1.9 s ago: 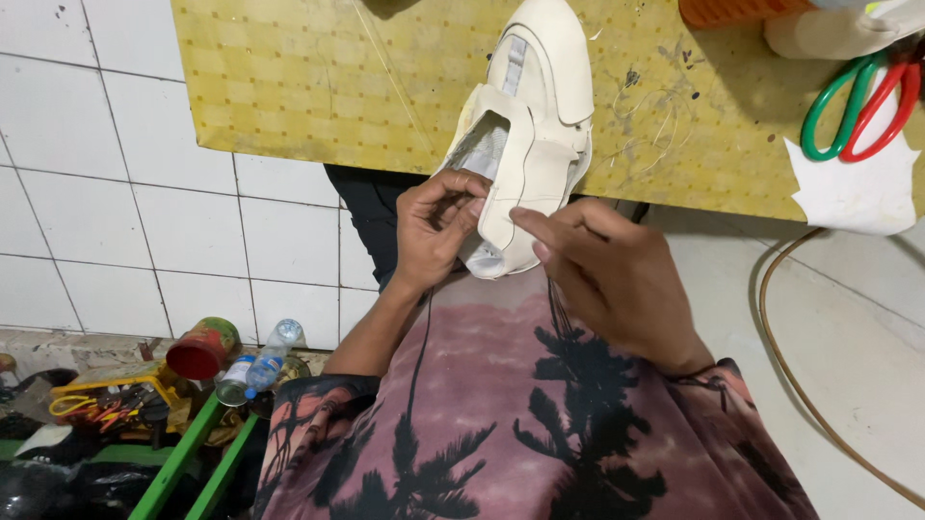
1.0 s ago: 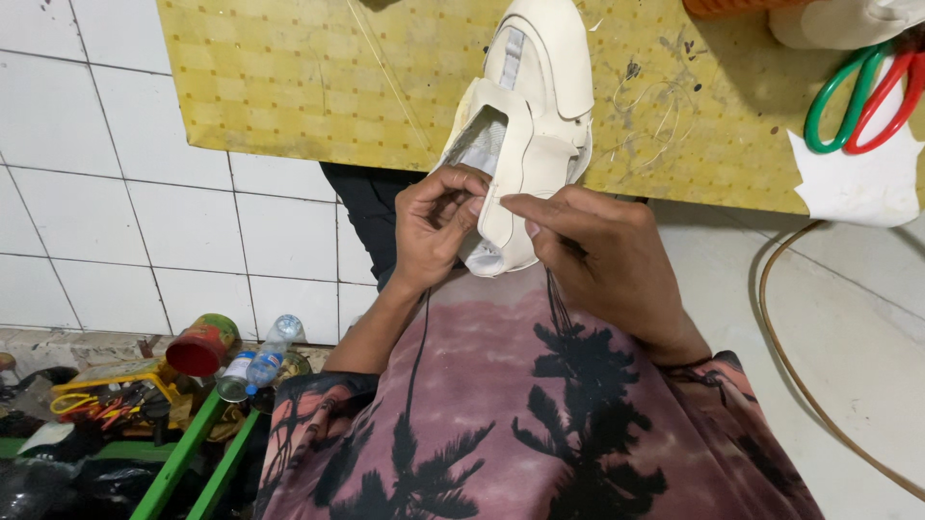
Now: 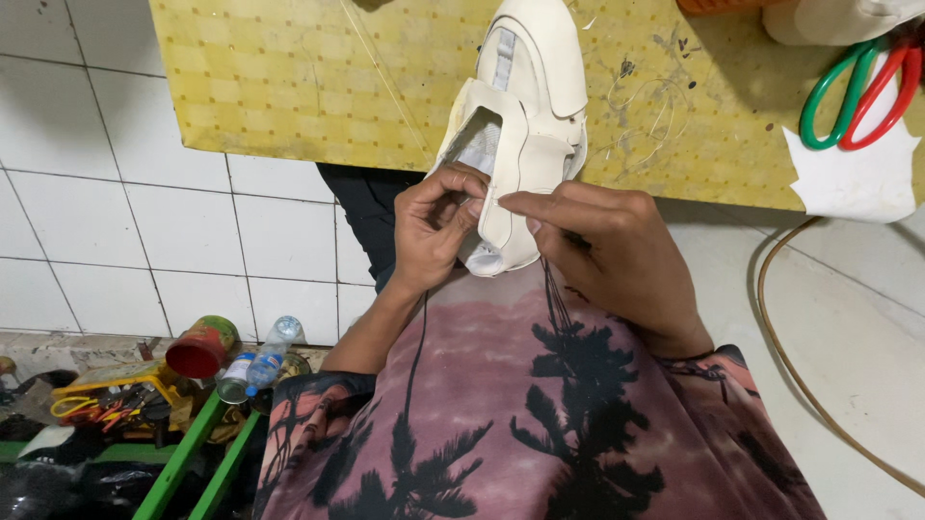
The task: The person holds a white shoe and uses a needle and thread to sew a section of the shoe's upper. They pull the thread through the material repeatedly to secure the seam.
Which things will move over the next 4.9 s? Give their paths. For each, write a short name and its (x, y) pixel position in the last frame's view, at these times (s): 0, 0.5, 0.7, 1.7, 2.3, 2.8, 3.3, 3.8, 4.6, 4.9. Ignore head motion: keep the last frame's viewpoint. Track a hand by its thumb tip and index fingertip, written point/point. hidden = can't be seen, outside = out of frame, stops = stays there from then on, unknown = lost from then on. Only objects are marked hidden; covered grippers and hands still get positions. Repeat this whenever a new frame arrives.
white shoe: (520, 134) (520, 135) (520, 136) (539, 132) (546, 131) (552, 134) (551, 131) (550, 133) (542, 131) (545, 128)
sewing needle with handle (awl): hidden hidden hidden (588, 199) (608, 188) (606, 196) (604, 204) (599, 210) (611, 251) hidden
left hand: (486, 211)/(485, 206) (488, 213)/(486, 208) (492, 217)/(492, 211) (530, 208)/(529, 200) (534, 206)/(534, 193) (520, 207)/(523, 213) (533, 210)/(539, 209) (530, 209)/(532, 202) (490, 208)/(486, 239) (480, 201)/(470, 236)
right hand: (553, 226)/(507, 212) (556, 225)/(508, 213) (563, 224)/(512, 215) (545, 206)/(540, 204) (556, 201)/(555, 195) (565, 202)/(563, 198) (564, 195)/(553, 198) (552, 210)/(549, 208) (563, 268)/(537, 238) (564, 232)/(558, 217)

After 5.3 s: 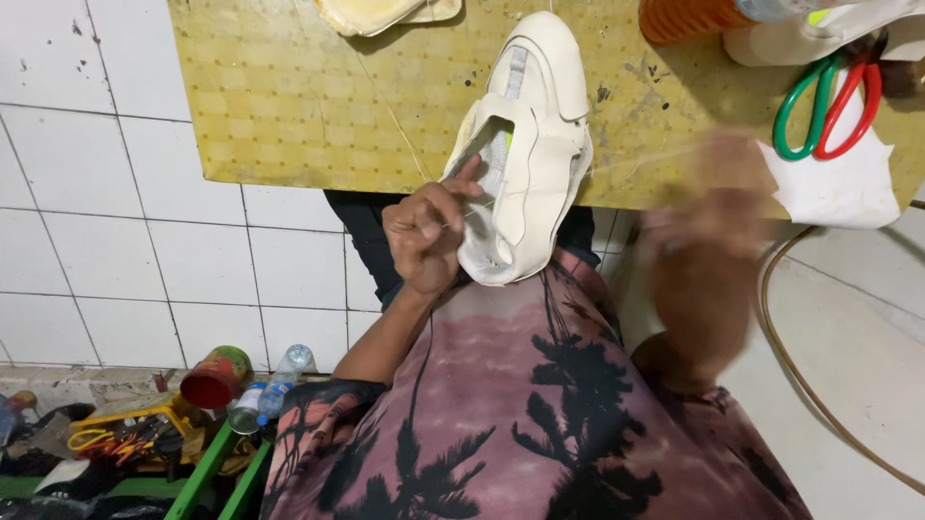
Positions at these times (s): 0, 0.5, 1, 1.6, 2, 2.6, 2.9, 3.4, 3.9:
left hand: (439, 234)/(436, 254) (465, 215)/(465, 204) (493, 214)/(473, 198) (498, 216)/(497, 214) (499, 214)/(495, 210) (489, 214)/(490, 211) stops
right hand: (668, 217)/(669, 196) (714, 193)/(696, 214) (522, 231)/(515, 235) (515, 229)/(497, 226) (513, 228)/(496, 224) (639, 209)/(610, 178) (589, 259)/(592, 184) (542, 227)/(511, 215) (531, 222)/(510, 212)

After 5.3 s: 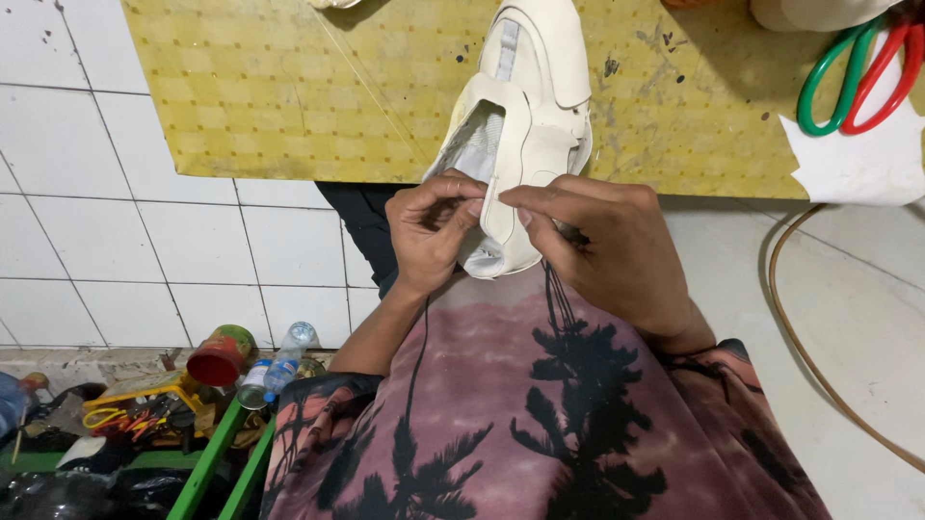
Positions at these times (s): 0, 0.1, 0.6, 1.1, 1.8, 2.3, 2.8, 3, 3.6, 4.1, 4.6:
sewing needle with handle (awl): (561, 228) (561, 229) (561, 235) (561, 227) (565, 207) (576, 191) hidden hidden hidden hidden hidden
left hand: (487, 213)/(486, 202) (486, 212)/(485, 203) (489, 217)/(487, 206) (494, 212)/(492, 207) (505, 211)/(502, 203) (503, 208)/(504, 208) (507, 199)/(510, 200) (516, 211)/(513, 203) (507, 203)/(505, 186) (521, 205)/(510, 191) (521, 203)/(516, 189)
right hand: (531, 218)/(504, 210) (528, 219)/(504, 208) (538, 225)/(506, 219) (540, 214)/(514, 224) (524, 204)/(513, 218) (530, 200)/(524, 201) (543, 202)/(568, 209) (544, 201)/(553, 211) (556, 209)/(552, 204) (549, 247)/(528, 227) (568, 235)/(551, 204)

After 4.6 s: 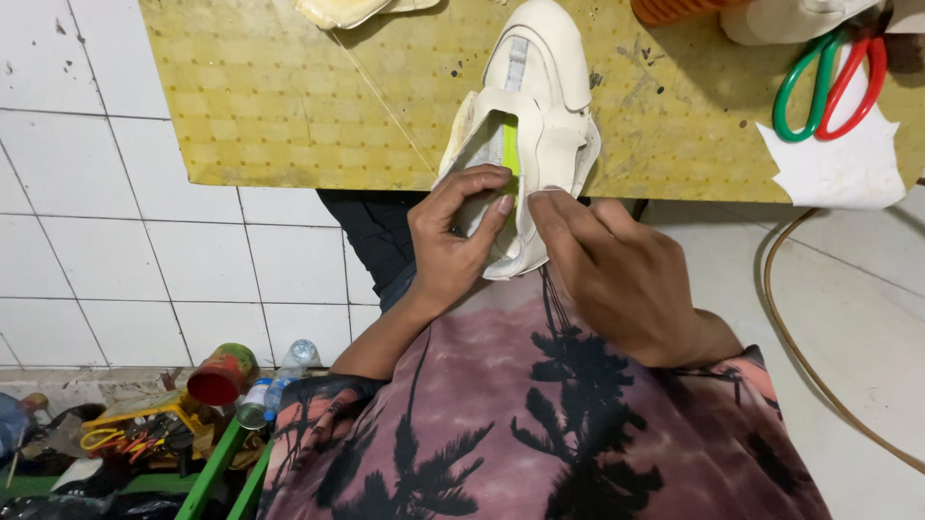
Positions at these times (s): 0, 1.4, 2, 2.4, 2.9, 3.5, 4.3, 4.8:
left hand: (513, 204)/(508, 191) (479, 213)/(475, 193) (495, 210)/(495, 203) (493, 210)/(492, 211) (491, 212)/(491, 213) (483, 215)/(481, 204) stops
right hand: (557, 232)/(540, 202) (508, 220)/(513, 210) (501, 225)/(496, 226) (503, 226)/(498, 229) (501, 225)/(497, 229) (594, 200)/(592, 165) (529, 223)/(503, 212) (526, 222)/(502, 212)

